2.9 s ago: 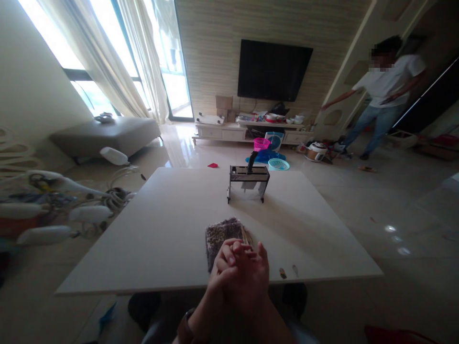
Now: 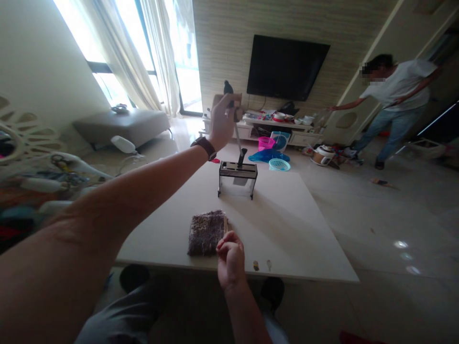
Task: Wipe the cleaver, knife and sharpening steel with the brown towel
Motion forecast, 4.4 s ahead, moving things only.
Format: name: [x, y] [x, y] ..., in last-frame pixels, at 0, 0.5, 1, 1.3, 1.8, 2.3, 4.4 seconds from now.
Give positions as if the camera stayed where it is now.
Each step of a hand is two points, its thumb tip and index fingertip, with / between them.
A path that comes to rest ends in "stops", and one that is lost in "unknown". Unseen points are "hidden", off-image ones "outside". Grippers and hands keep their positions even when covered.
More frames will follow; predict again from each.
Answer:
black-handled sharpening steel: [234, 118] [209, 202] [231, 229] [214, 222] [175, 201] [161, 198] [202, 214]
left hand: [236, 111]/[238, 99] [185, 192]/[172, 186] [199, 235]/[190, 234] [190, 235]/[184, 240] [167, 223]/[170, 231] [158, 214]/[163, 225] [193, 238]/[187, 249]
right hand: [221, 251]/[225, 244] [204, 252]/[207, 246] [197, 236]/[202, 231] [190, 231]/[194, 232] [200, 233]/[204, 228] [214, 234]/[217, 233] unknown

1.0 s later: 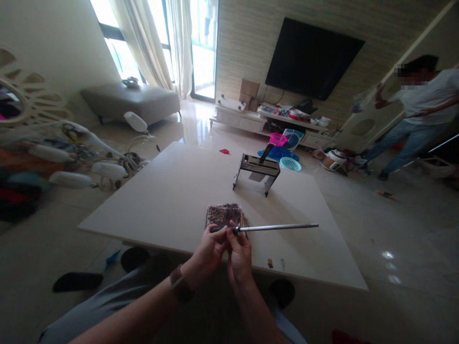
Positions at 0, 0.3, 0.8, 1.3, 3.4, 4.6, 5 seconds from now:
black-handled sharpening steel: [263, 227] [247, 218] [207, 191] [195, 186] [236, 209] [228, 235] [229, 238]
brown towel: [224, 218] [224, 218] [224, 218] [224, 218] hidden [256, 218] [249, 219]
left hand: [227, 228]/[215, 226] [220, 228]/[212, 232] [198, 213]/[199, 221] [190, 203]/[192, 214] [224, 231]/[217, 242] [218, 245]/[210, 254] [225, 245]/[218, 255]
right hand: [229, 230]/[229, 225] [220, 223]/[220, 224] [222, 225]/[225, 221] [232, 227]/[235, 227] unknown

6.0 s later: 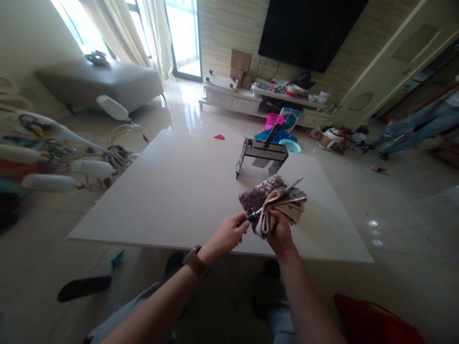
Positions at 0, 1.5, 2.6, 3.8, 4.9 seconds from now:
black-handled sharpening steel: [266, 206] [240, 216] [246, 214] [255, 215] [259, 213]
brown towel: [273, 203] [252, 200] [262, 199] [298, 206] [292, 203]
left hand: [250, 222]/[247, 229] [234, 214]/[235, 230] [234, 219]/[233, 236] [234, 212]/[222, 227] [246, 220]/[240, 221]
right hand: [267, 208]/[269, 206] [244, 206]/[249, 205] [261, 204]/[260, 205] [295, 202]/[293, 202] [287, 200]/[288, 201]

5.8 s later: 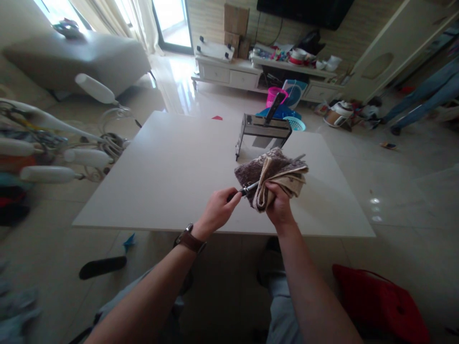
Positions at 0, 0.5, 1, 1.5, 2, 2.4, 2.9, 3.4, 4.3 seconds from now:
black-handled sharpening steel: [256, 185] [256, 188] [253, 189] [261, 192] [253, 191] [257, 193] [253, 193] [259, 194] [262, 193]
brown towel: [272, 177] [281, 176] [272, 177] [294, 179] [271, 178] [282, 178] [271, 179] [283, 183] [289, 180]
left hand: [242, 194]/[238, 205] [246, 199]/[239, 206] [246, 199]/[238, 207] [249, 203]/[243, 209] [247, 197]/[238, 207] [250, 200]/[241, 209] [246, 200]/[239, 208] [246, 204]/[241, 209] [247, 207]/[244, 209]
right hand: [266, 181]/[269, 179] [271, 178]/[276, 177] [264, 180]/[268, 179] [286, 177]/[291, 177] [264, 181]/[268, 179] [276, 179]/[277, 180] [264, 181]/[267, 180] [279, 180]/[281, 180] [284, 178]/[287, 177]

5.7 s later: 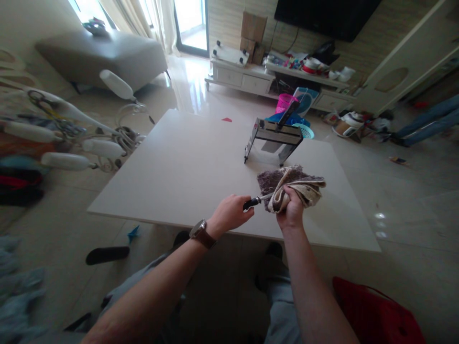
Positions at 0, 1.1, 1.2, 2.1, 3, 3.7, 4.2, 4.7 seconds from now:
brown towel: [289, 186] [306, 190] [296, 187] [314, 188] [316, 188] [283, 185] [308, 190] [286, 188]
left hand: [252, 209]/[250, 211] [250, 208]/[248, 211] [251, 207]/[249, 209] [251, 207]/[248, 209] [245, 199]/[242, 197] [257, 201]/[253, 202] stops
right hand: [284, 185]/[288, 185] [300, 186]/[301, 186] [290, 184]/[293, 184] [308, 186]/[309, 187] [308, 187]/[310, 187] [275, 186]/[277, 186] [301, 187]/[303, 188] [281, 185]/[283, 185]

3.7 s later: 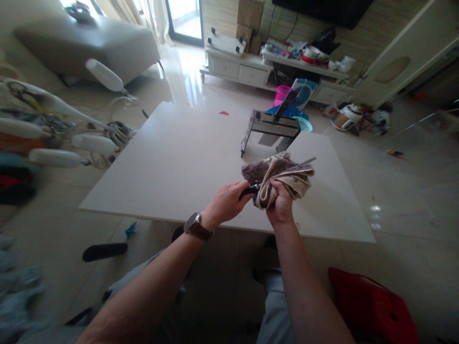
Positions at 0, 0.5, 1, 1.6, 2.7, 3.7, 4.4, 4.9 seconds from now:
brown towel: [279, 178] [304, 183] [282, 181] [293, 179] [313, 182] [283, 174] [316, 179] [304, 178]
left hand: [253, 194]/[248, 196] [249, 197]/[245, 197] [251, 197]/[246, 198] [246, 194]/[243, 194] [238, 186]/[237, 188] [243, 189]/[240, 199] [232, 188]/[231, 190] [240, 191]/[237, 190]
right hand: [270, 179]/[273, 179] [298, 180]/[300, 181] [277, 178]/[279, 178] [286, 177]/[289, 176] [305, 179]/[307, 179] [277, 182]/[280, 178] [308, 181]/[310, 177] [298, 179]/[299, 177]

